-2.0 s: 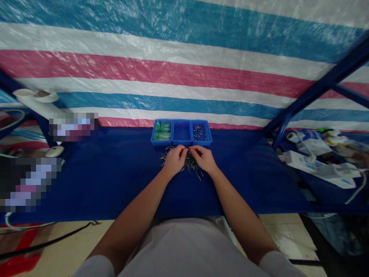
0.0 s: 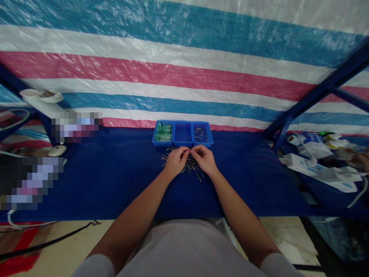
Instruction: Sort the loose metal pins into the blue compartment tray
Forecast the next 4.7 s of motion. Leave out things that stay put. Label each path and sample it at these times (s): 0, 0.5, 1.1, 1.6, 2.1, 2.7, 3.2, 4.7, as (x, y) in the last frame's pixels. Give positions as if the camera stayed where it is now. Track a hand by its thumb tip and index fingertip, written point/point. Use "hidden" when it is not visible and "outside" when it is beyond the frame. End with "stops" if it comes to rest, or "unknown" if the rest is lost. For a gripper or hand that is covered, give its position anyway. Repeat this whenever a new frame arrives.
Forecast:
small metal pin: (190, 150) (200, 144) hidden hidden hidden hidden hidden hidden
right hand: (191, 151)/(191, 151) (200, 143)/(197, 149) (198, 147)/(197, 145) (188, 158)/(188, 153) (190, 156)/(188, 155) (194, 150)/(191, 149) stops

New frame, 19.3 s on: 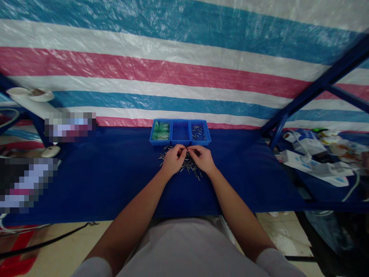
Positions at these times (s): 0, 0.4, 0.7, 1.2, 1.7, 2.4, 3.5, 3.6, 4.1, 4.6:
small metal pin: (187, 148) (187, 148) (187, 148) (188, 148) (189, 148) (188, 147) (190, 148) (190, 148) (192, 147) (202, 138)
right hand: (189, 150)/(187, 149) (189, 150)/(187, 149) (190, 150)/(187, 149) (189, 151)/(186, 150) (190, 150)/(189, 150) (190, 149)/(189, 149) (191, 147)/(190, 153) (192, 147)/(190, 154) (193, 145)/(191, 153) (204, 138)/(199, 139)

